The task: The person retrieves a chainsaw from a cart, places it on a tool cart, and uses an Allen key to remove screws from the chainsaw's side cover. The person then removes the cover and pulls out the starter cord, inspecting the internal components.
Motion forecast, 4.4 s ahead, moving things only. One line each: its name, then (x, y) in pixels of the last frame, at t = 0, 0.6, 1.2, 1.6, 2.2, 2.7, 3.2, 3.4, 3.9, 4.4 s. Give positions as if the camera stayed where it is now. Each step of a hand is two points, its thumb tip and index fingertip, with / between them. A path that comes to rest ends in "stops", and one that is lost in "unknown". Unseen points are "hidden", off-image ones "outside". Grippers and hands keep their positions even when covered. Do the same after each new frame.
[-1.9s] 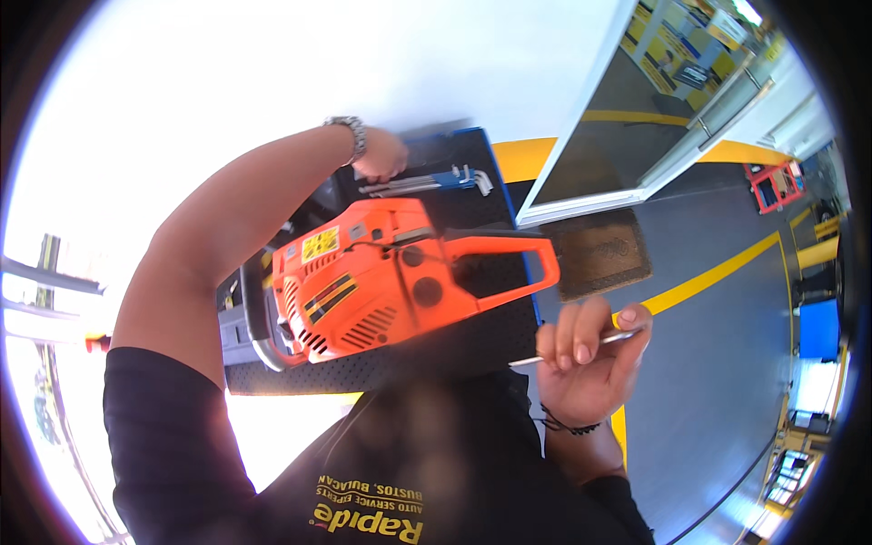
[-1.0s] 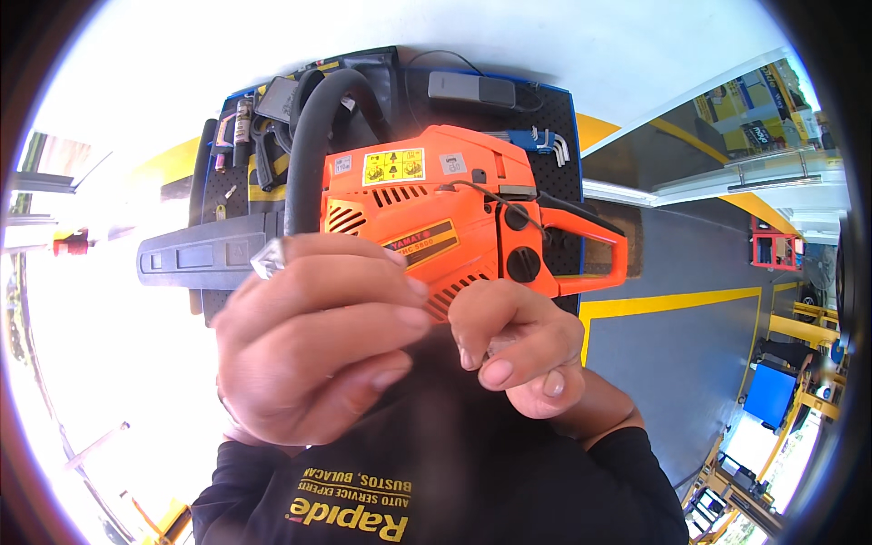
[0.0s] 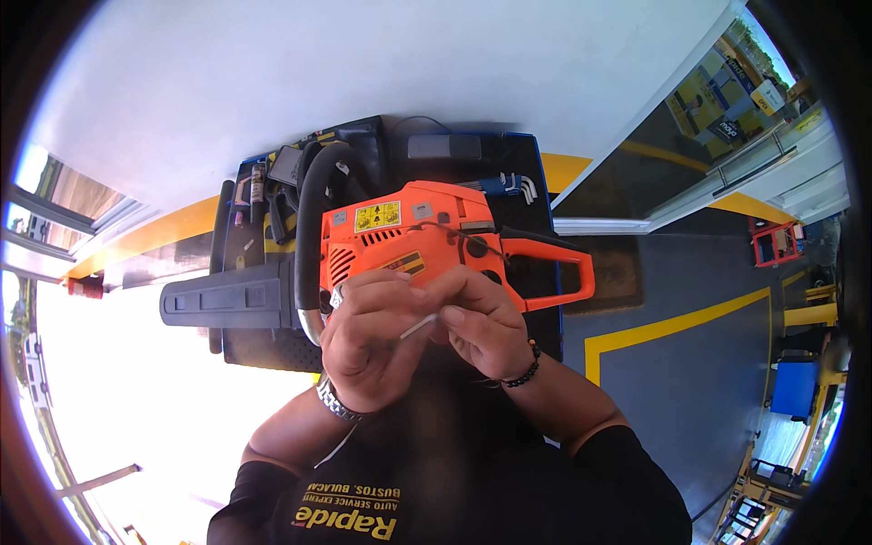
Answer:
silver Allen key: (420, 326) (443, 345) (421, 343) (449, 342) (457, 324) (457, 341) (447, 308) (440, 308) (502, 334) (512, 317)
left hand: (439, 331)/(413, 315) (428, 342)/(439, 325) (445, 342)/(438, 323) (450, 348)/(448, 322) (443, 345)/(451, 322) (449, 336)/(449, 313) (435, 331)/(440, 311) (443, 333)/(453, 309) (320, 277)/(292, 254) (315, 199)/(334, 157)
right hand: (444, 310)/(427, 319) (429, 348)/(430, 321) (431, 342)/(428, 319) (433, 341)/(429, 318) (436, 345)/(438, 319) (440, 335)/(441, 317) (441, 335)/(438, 313) (443, 342)/(447, 324) (450, 331)/(476, 332) (465, 322)/(478, 326)

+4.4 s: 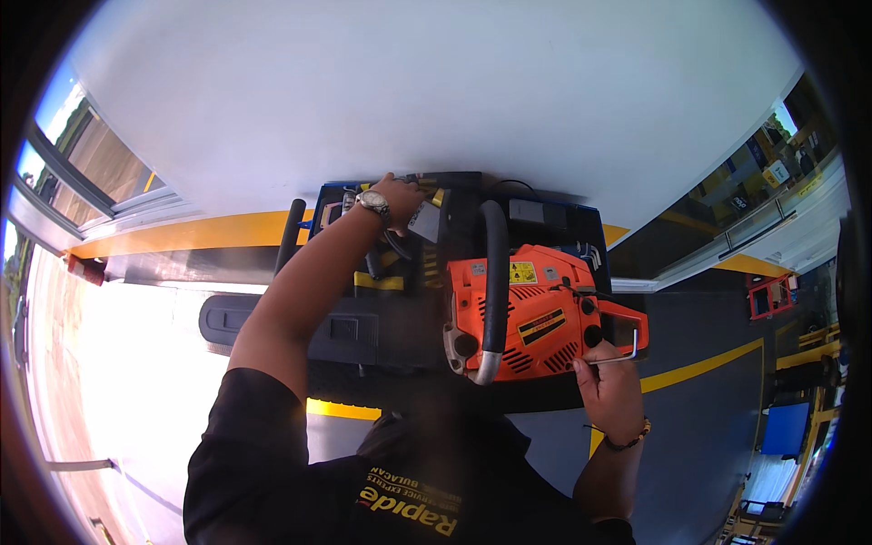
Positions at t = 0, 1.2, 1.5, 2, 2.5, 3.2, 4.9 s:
silver Allen key: (613, 358) (602, 352) (591, 355) (583, 339) (560, 346) (608, 338) (548, 272)
black smartphone: (424, 219) (383, 201) (396, 214) (431, 235) (431, 235) (431, 235) hidden
left hand: (397, 237)/(419, 199) (392, 225)/(358, 204) (398, 208)/(374, 194) (580, 364)/(591, 349) (586, 366)/(589, 330) (554, 383)/(565, 345) (562, 282)/(574, 273)
right hand: (578, 363)/(584, 366) (572, 359)/(585, 366) (571, 369)/(573, 361) (573, 363)/(565, 355) (569, 369)/(567, 354) (594, 351)/(590, 348) (546, 289)/(551, 285)

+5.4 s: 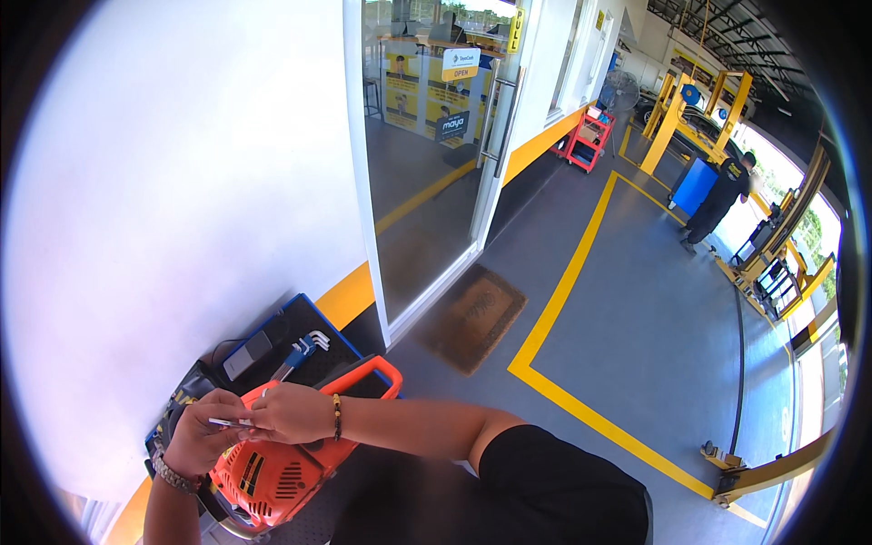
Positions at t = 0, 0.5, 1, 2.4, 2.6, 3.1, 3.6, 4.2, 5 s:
silver Allen key: (232, 422) (237, 407) (257, 405) (243, 389) (236, 397) (229, 398) (232, 399) (244, 404) (257, 393)
left hand: (251, 433)/(247, 421) (259, 430)/(256, 418) (258, 429)/(259, 418) (253, 419)/(246, 416) (251, 413)/(248, 408) (250, 416)/(247, 407) (255, 427)/(245, 421) (251, 427)/(248, 414) (268, 439)/(254, 412)
right hand: (255, 441)/(254, 425) (260, 437)/(265, 422) (263, 433)/(262, 422) (261, 426)/(258, 421) (259, 418)/(261, 411) (254, 422)/(255, 416) (257, 431)/(262, 421) (255, 426)/(252, 419) (266, 424)/(267, 420)

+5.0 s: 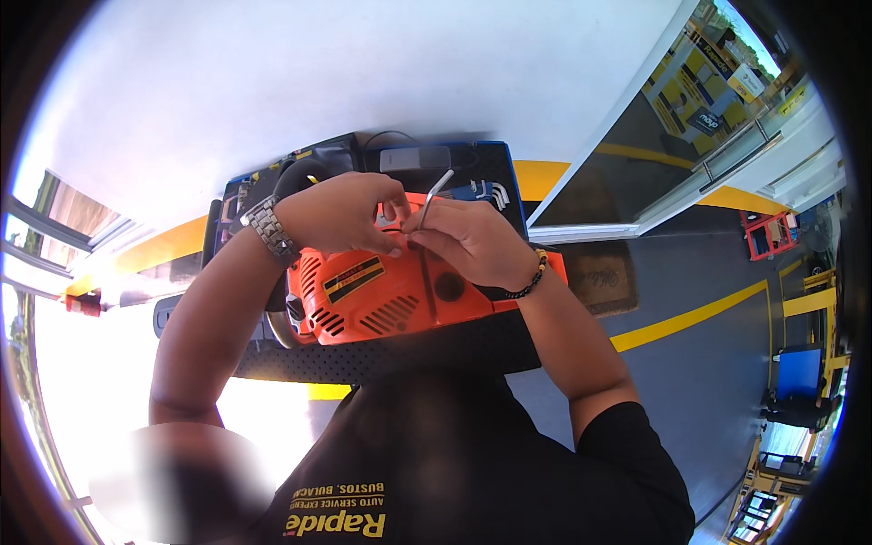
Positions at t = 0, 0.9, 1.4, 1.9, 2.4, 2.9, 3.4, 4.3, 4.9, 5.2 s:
silver Allen key: (429, 199) (507, 242) (450, 299) (411, 299) (430, 291) (484, 361) (463, 382) (261, 399) (247, 378) (247, 373)
left hand: (394, 252)/(398, 216) (413, 242)/(407, 239) (358, 275)/(372, 265) (314, 368)/(339, 360) (405, 384)/(413, 359) (412, 364)/(403, 348) (322, 393)/(333, 391) (245, 357)/(240, 357) (231, 368)/(227, 357) (226, 389)/(225, 375)
right hand: (414, 238)/(415, 233) (473, 257)/(466, 253) (417, 323)/(425, 318) (403, 326)/(394, 314) (412, 318)/(408, 303) (446, 362)/(445, 348) (445, 394)/(453, 373) (261, 405)/(246, 393) (248, 384)/(237, 375) (249, 383)/(236, 372)

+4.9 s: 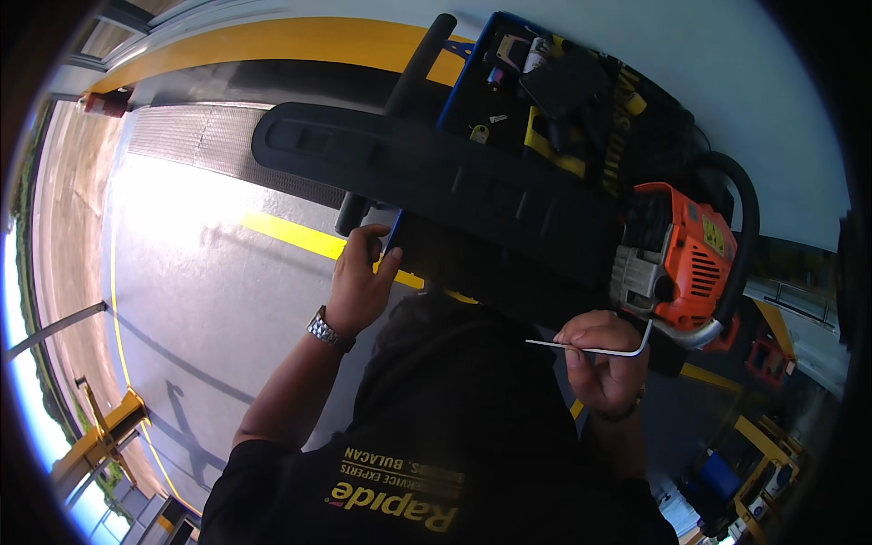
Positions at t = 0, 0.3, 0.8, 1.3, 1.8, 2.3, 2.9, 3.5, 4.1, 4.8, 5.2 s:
silver Allen key: (597, 350) (598, 343) (616, 352) (625, 367) (748, 382) (701, 339) (706, 348) (726, 338) (710, 333) (690, 328) (689, 332)
left hand: (392, 251)/(384, 230) (381, 282)/(381, 260) (409, 251)/(413, 246) (405, 248)/(406, 242) (426, 245)/(437, 233) (718, 345)/(728, 310) (721, 364)/(728, 340) (714, 336)/(719, 328) (696, 328)/(708, 324) (671, 315)/(691, 317) (685, 330)/(695, 324)
right hand: (565, 347)/(575, 337) (567, 345)/(577, 334) (587, 355)/(603, 342) (598, 363)/(614, 354) (747, 386)/(760, 377) (685, 336)/(700, 328) (678, 338)/(690, 326) (750, 341)/(735, 329) (708, 358)/(739, 343) (705, 358)/(714, 365) (695, 361)/(714, 335)

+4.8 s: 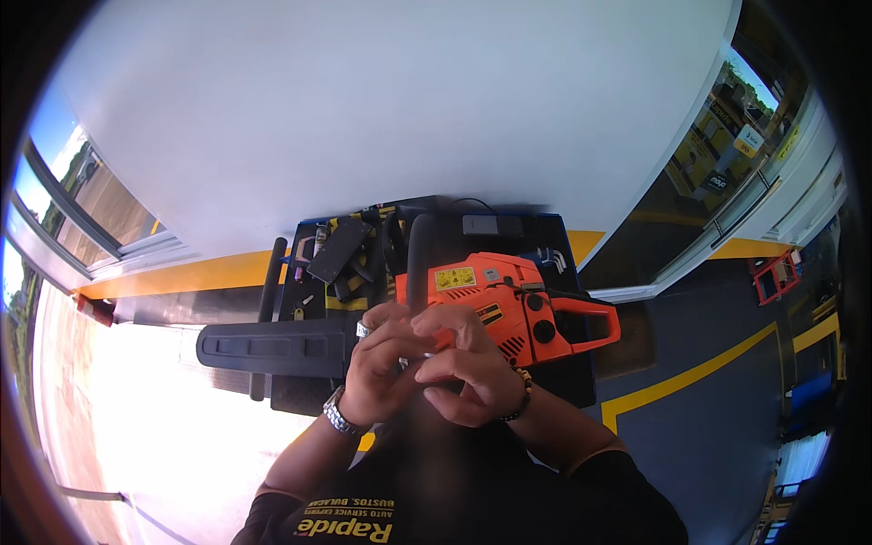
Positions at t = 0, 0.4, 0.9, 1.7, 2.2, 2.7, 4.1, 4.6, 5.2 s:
silver Allen key: (406, 361) (406, 365) (452, 333) (445, 329) (441, 326) hidden (417, 335) (446, 341) (447, 345)
left hand: (427, 362)/(427, 354) (445, 366)/(428, 356) (450, 370)/(444, 352) (460, 355)/(445, 338) (454, 355)/(437, 341) (451, 350)/(432, 341) (438, 353)/(421, 341) (440, 358)/(434, 343) (443, 366)/(441, 344)
right hand: (432, 374)/(419, 375) (413, 382)/(410, 353) (457, 324)/(437, 318) (428, 366)/(426, 352) (447, 353)/(439, 319) (427, 354)/(428, 330) (433, 351)/(438, 339) (432, 364)/(436, 345) (431, 364)/(433, 348)

